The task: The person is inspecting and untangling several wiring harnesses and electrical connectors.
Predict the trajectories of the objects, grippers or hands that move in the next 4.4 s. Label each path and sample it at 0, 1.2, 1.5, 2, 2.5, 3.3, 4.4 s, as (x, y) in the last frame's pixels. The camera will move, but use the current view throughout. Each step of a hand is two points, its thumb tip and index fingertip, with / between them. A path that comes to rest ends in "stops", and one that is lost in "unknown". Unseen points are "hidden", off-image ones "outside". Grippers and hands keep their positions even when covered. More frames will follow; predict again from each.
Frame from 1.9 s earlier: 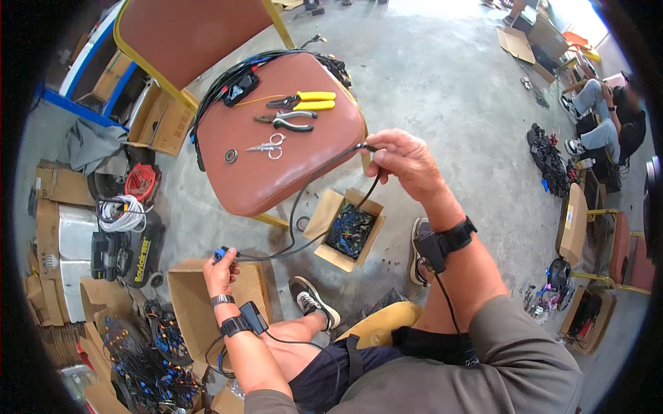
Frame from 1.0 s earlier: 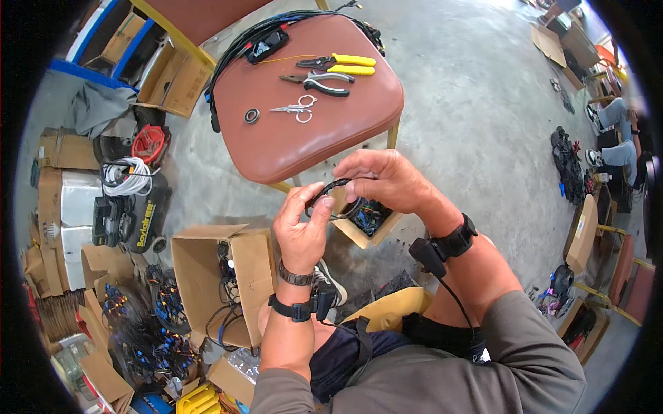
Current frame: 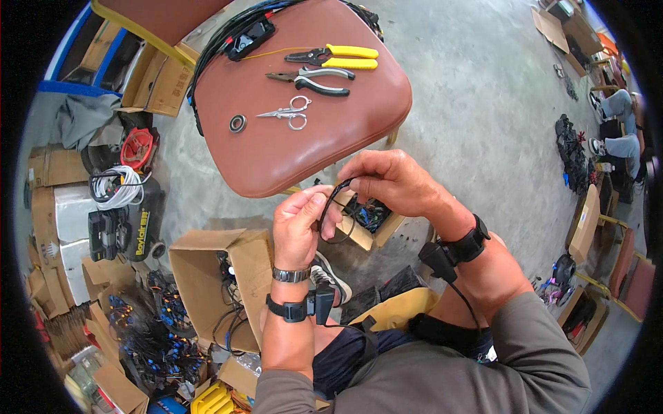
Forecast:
black cable with blue connector: (334, 195) (335, 199) (333, 197) (326, 197) (320, 198) (307, 174) (326, 146)
left hand: (318, 194)/(331, 191) (323, 209)/(332, 214) (330, 209)/(328, 210) (324, 203)/(319, 200) (303, 207)/(300, 206) (286, 197)/(282, 182) (335, 212)/(304, 167)
right hand: (354, 185)/(346, 181) (344, 202)/(339, 193) (346, 199)/(343, 190) (343, 201)/(341, 193) (339, 211)/(337, 203) (337, 190)/(333, 197) (342, 187)/(338, 190)

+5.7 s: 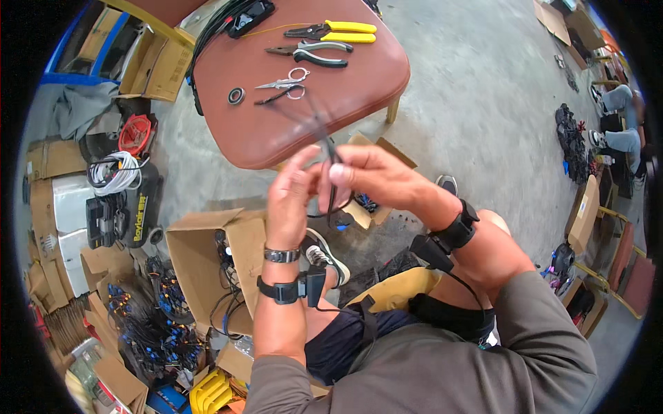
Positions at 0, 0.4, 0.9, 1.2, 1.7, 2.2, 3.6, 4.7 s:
black cable with blue connector: (330, 153) (398, 137) (413, 142) (423, 136) (394, 134) (362, 185) (355, 179) (345, 191)
left hand: (302, 169)/(312, 147) (370, 201)/(370, 196) (362, 203)/(372, 189) (369, 212)/(370, 187) (342, 192)/(320, 165) (355, 208)/(348, 165) (345, 203)/(324, 169) (309, 181)/(317, 168)
right hand: (332, 171)/(326, 190) (427, 96)/(406, 106) (458, 76)/(443, 80) (469, 71)/(452, 71) (463, 70)/(448, 75) (397, 132)/(393, 114) (373, 182)/(372, 180) (359, 181)/(361, 186)

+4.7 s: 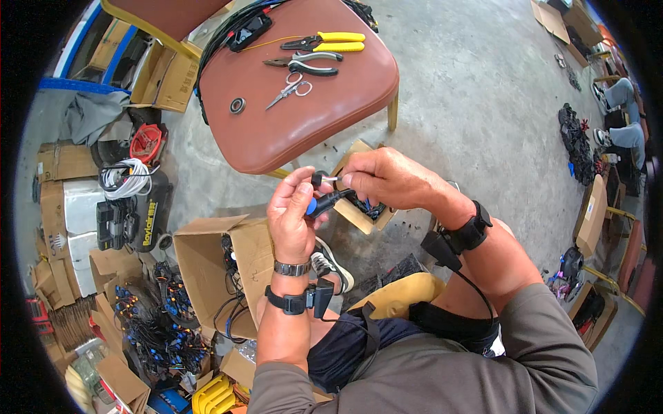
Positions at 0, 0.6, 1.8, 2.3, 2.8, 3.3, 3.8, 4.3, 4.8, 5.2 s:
black cable with blue connector: (338, 193) (343, 192) (353, 190) (352, 189) (347, 196) (339, 186) (323, 175) (320, 172) (336, 158) (337, 146)
left hand: (303, 184)/(311, 172) (306, 194)/(313, 177) (336, 211)/(332, 189) (339, 209)/(336, 189) (346, 207)/(340, 196) (311, 212)/(310, 202) (261, 214)/(261, 208) (248, 208)/(246, 202) (232, 208)/(229, 204) (228, 208)/(226, 204)
right hand: (350, 183)/(353, 188) (363, 183)/(357, 182) (364, 197)/(361, 187) (362, 195)/(356, 187) (357, 202)/(357, 191) (373, 183)/(372, 175) (391, 168)/(394, 159) (395, 159)/(384, 153) (432, 128)/(420, 121) (434, 117)/(431, 112)

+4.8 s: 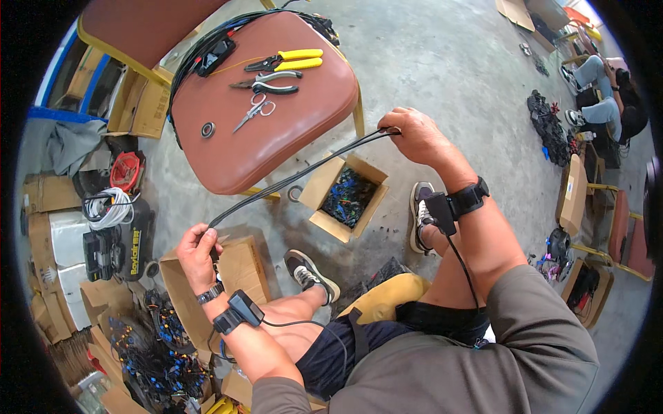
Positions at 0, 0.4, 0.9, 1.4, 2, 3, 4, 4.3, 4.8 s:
black cable with blue connector: (305, 172) (304, 160) (307, 156) (321, 162) (315, 173) (326, 173) (283, 144) (279, 144) (278, 143)
left hand: (211, 230)/(208, 226) (208, 230)/(205, 226) (221, 224)/(219, 223) (236, 225)/(233, 224) (243, 226)/(240, 225) (314, 208)/(309, 197) (290, 158)/(278, 161) (283, 156)/(271, 163) (283, 161)/(278, 157)
right hand: (395, 132)/(383, 127) (396, 121)/(393, 117) (404, 101)/(406, 95) (423, 89)/(423, 88) (426, 103)/(429, 96) (329, 174)/(322, 169) (320, 138)/(312, 146) (324, 141)/(317, 147) (328, 143)/(321, 148)

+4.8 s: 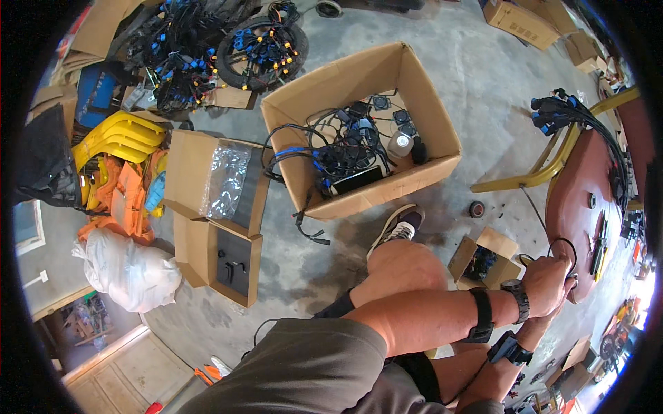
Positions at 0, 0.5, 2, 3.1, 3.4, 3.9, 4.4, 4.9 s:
black cable with blue connector: (568, 257) (568, 257) (574, 260) (573, 306) (574, 307) (574, 308) (580, 306) (587, 291)
left hand: (571, 287)/(564, 265) (573, 286)/(565, 263) (571, 291)/(567, 278) (560, 305)/(564, 299) (560, 307)/(565, 300) (562, 316)/(566, 303) (568, 318)/(571, 302) (580, 298)/(579, 285)
right hand: (559, 293)/(551, 279) (557, 294)/(549, 281) (554, 305)/(548, 293) (481, 298)/(481, 291) (479, 297)/(478, 289) (476, 294)/(475, 287) stops

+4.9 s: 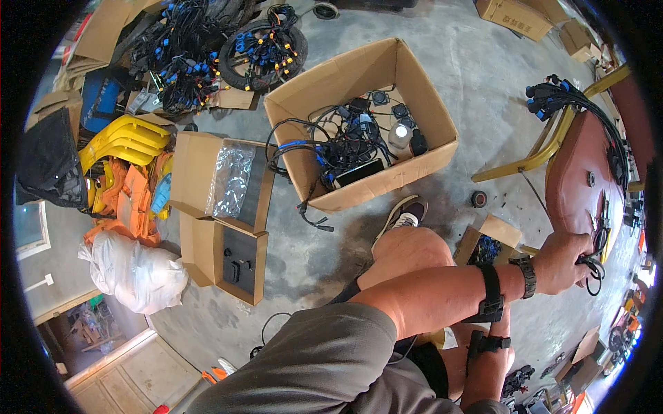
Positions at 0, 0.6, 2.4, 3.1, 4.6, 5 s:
black cable with blue connector: (593, 267) (591, 272) (329, 124) (336, 98) (218, 147) (243, 149)
left hand: (586, 275)/(585, 261) (585, 281)/(581, 264) (328, 118)/(326, 124) (331, 98)/(330, 105) (205, 136)/(207, 135) (236, 130)/(236, 134)
right hand: (478, 282)/(478, 275) (482, 284)/(482, 277) (479, 265)/(478, 261) (479, 264)/(479, 258) stops

